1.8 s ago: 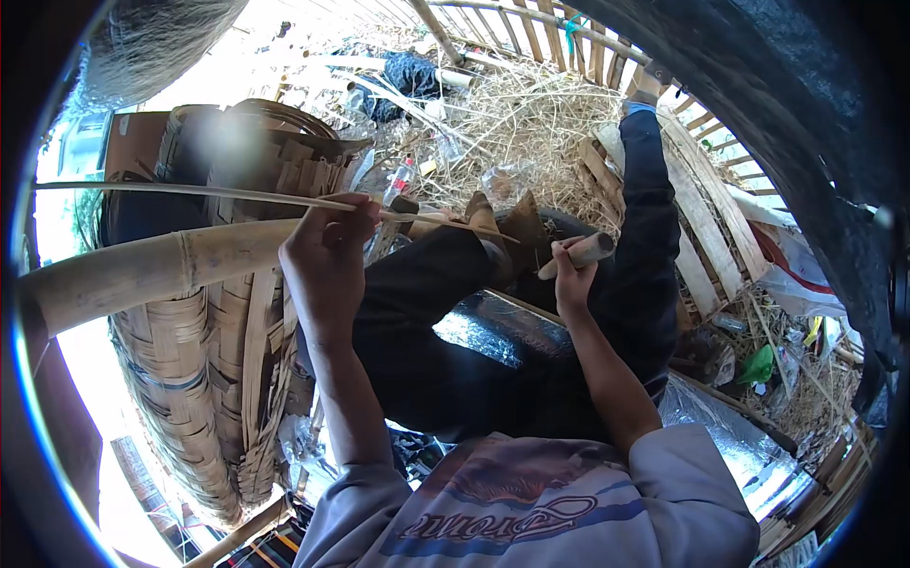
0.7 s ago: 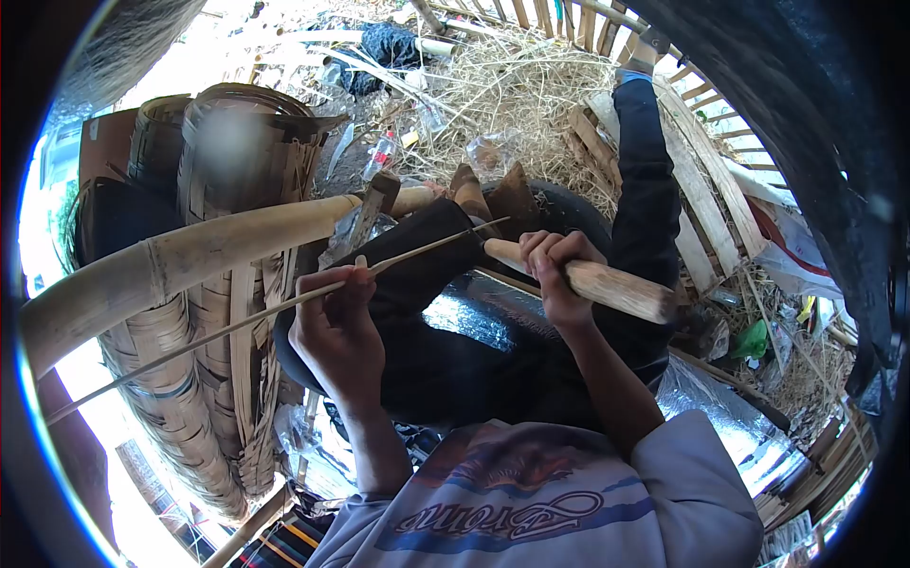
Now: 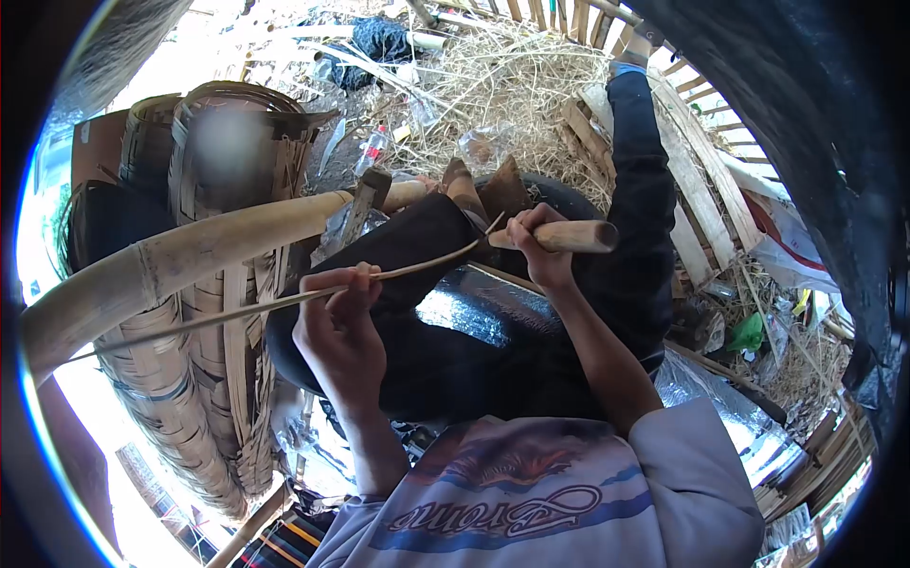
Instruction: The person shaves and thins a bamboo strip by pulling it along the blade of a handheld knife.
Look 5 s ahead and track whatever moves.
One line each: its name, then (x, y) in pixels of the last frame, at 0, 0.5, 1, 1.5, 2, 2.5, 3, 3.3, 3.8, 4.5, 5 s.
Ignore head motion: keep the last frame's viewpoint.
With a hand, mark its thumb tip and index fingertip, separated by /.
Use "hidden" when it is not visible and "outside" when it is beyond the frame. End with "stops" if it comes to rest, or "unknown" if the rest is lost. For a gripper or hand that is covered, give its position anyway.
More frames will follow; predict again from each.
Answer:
thin bamboo strip: (284, 301) (279, 319) (286, 312) (284, 319) (291, 310) (293, 310) (297, 303) (292, 305) (279, 309) (279, 309) (265, 316)
wooden-handled knife: (540, 237) (562, 238) (550, 248) (545, 233) (543, 238) (552, 229) (550, 240) (558, 239) (554, 250) (560, 280) (539, 355)
right hand: (519, 225)/(533, 236) (539, 226)/(553, 238) (523, 230)/(536, 241) (519, 220)/(529, 231) (524, 226)/(532, 235) (532, 216)/(541, 225) (525, 226)/(536, 238) (538, 228)/(549, 236) (533, 243)/(542, 248) (547, 280)/(552, 279) (515, 372)/(535, 361)

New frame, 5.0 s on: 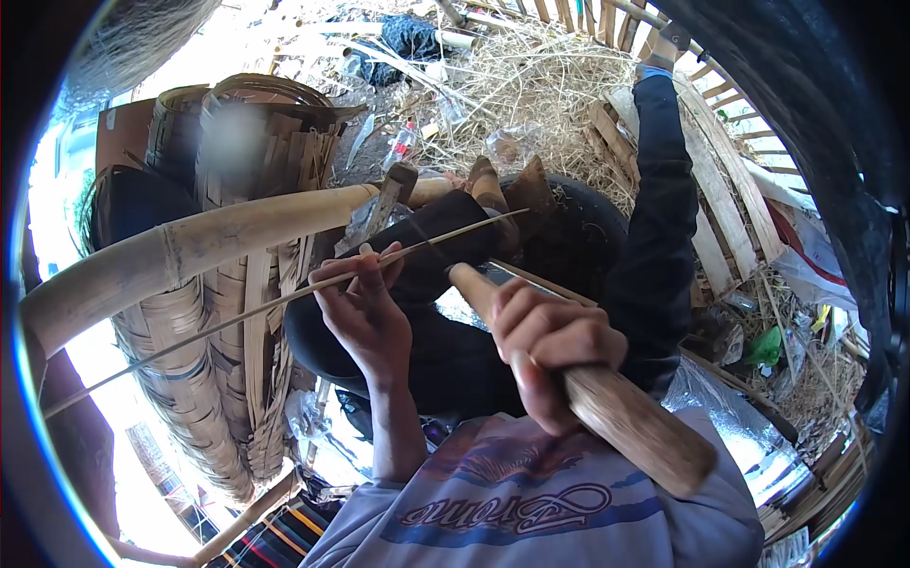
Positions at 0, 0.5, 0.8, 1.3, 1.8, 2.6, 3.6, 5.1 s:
thin bamboo strip: (284, 298) (286, 298) (289, 295) (292, 294) (290, 290) (302, 291) stops
wooden-handled knife: (547, 348) (562, 328) (550, 283) (587, 274) (577, 264) (563, 265) (571, 249) (564, 251)
right hand: (523, 363)/(544, 353) (532, 344)/(556, 341) (513, 282)/(536, 281) (562, 265)/(576, 272) (546, 252)/(561, 259) (540, 253)/(552, 263) (549, 234)/(558, 241) (544, 250)/(554, 250)

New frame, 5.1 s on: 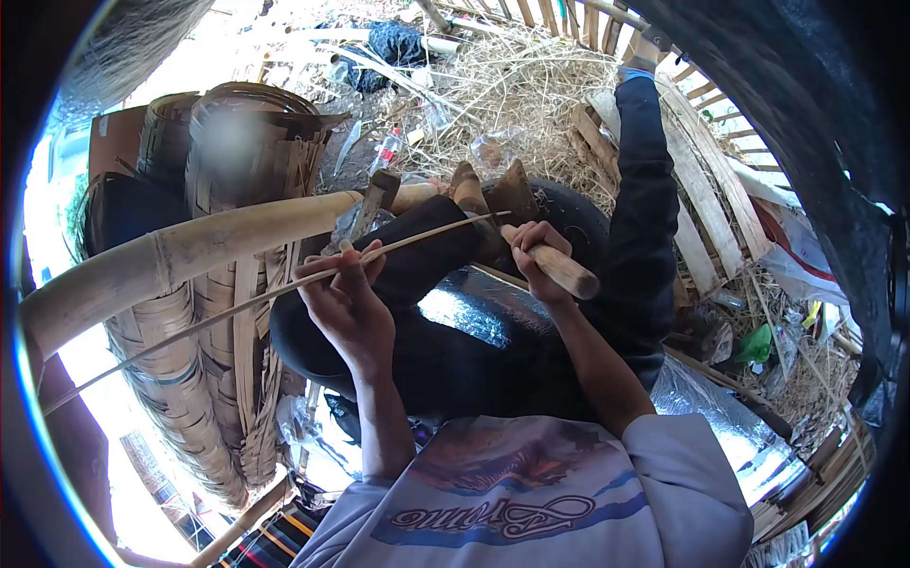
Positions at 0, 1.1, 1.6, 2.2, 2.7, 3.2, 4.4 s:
wooden-handled knife: (539, 253) (551, 248) (559, 248) (552, 262) (547, 251) (563, 244) (551, 239)
right hand: (520, 252)/(530, 253) (533, 244)/(543, 249) (538, 249)/(548, 252) (535, 262)/(544, 262) (529, 251)/(539, 253) (541, 239)/(551, 242) (533, 234)/(541, 238)

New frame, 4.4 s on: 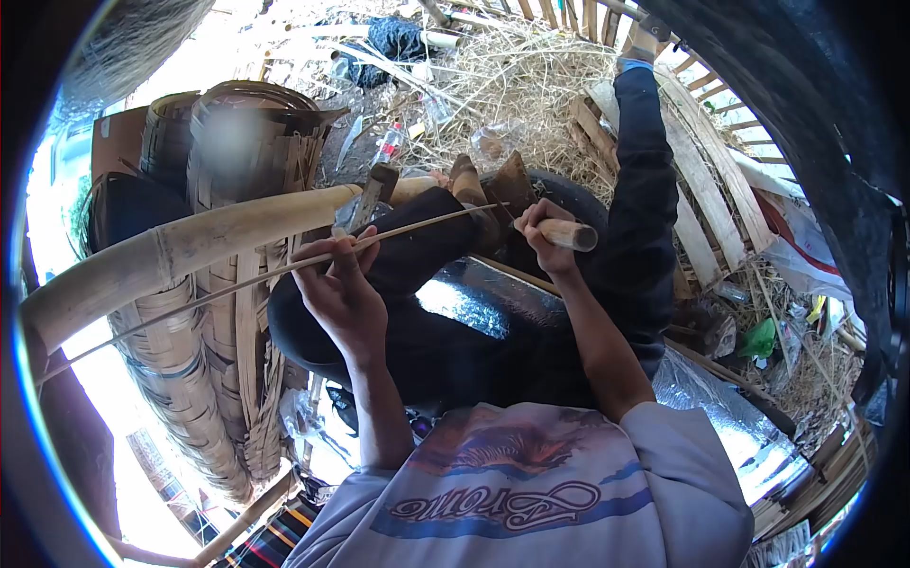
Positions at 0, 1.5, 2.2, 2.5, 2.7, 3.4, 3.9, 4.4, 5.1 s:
right hand: (527, 223)/(536, 227) (528, 221)/(536, 227) (535, 207)/(543, 211) (528, 214)/(536, 218) (521, 222)/(529, 228) (525, 216)/(533, 223) (529, 222)/(535, 226) (530, 214)/(537, 220) (528, 209)/(534, 214)

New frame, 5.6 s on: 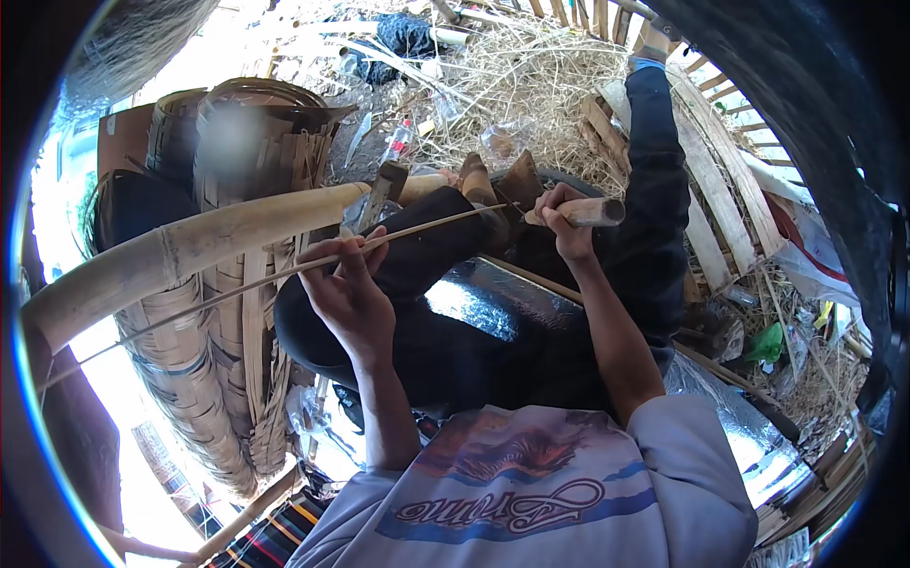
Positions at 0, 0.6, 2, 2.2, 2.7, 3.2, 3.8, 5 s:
thin bamboo strip: (282, 274) (282, 275) (277, 280) (277, 283) (280, 285) (273, 285) (276, 293) (276, 311)
wooden-handled knife: (563, 214) (564, 214) (542, 259) (556, 248) (556, 297) (529, 350) (541, 344) (548, 403)
left hand: (347, 242)/(339, 240) (349, 244)/(338, 240) (347, 242)/(341, 245) (349, 246)/(342, 247) (357, 246)/(351, 249) (355, 249)/(348, 246) (369, 256)/(356, 243) (386, 261)/(379, 259)
right hand: (542, 208)/(549, 214) (545, 209)/(550, 213) (529, 259)/(538, 257) (538, 248)/(547, 248) (568, 325)/(566, 310) (552, 412)/(554, 388) (551, 401)/(557, 379) (557, 502)/(569, 461)

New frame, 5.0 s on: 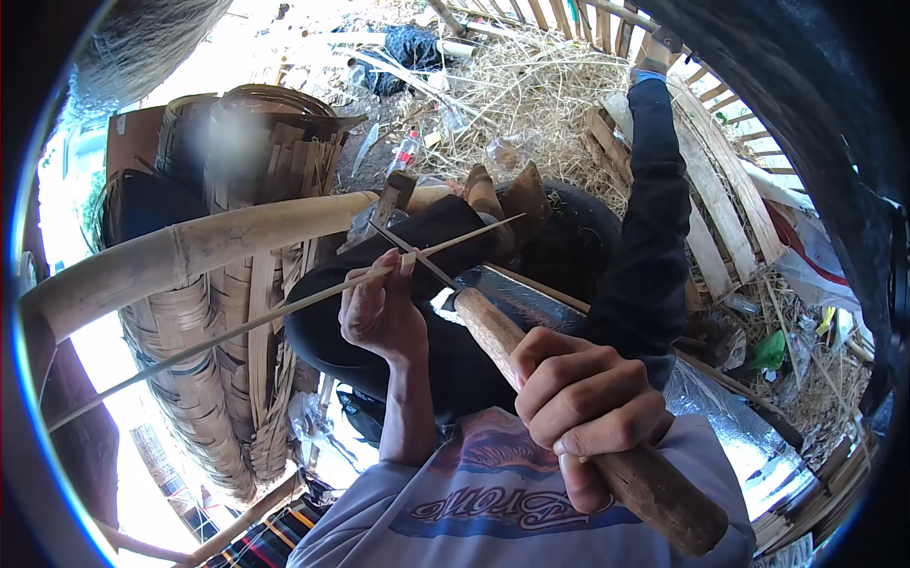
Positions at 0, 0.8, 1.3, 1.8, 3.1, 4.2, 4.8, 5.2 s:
thin bamboo strip: (289, 308) (285, 298) (287, 297) (276, 299) (291, 295) (594, 71) (766, 150) (724, 171)
wooden-handled knife: (555, 390) (574, 383) (567, 381) (566, 354) (574, 352) (570, 195) (607, 223) (622, 240)
left hand: (397, 263)/(391, 261) (409, 256)/(403, 260) (410, 257)/(397, 255) (416, 259)/(403, 261) (408, 254)/(401, 261) (403, 273)/(422, 244) (402, 189)/(397, 182) (380, 352)/(361, 334)
right hand: (565, 487)/(575, 446) (562, 448)/(579, 420) (583, 471)/(589, 438) (529, 378)/(552, 376) (543, 377)/(562, 366) (546, 172)/(548, 191) (592, 190)/(590, 195) (605, 216)/(605, 220)

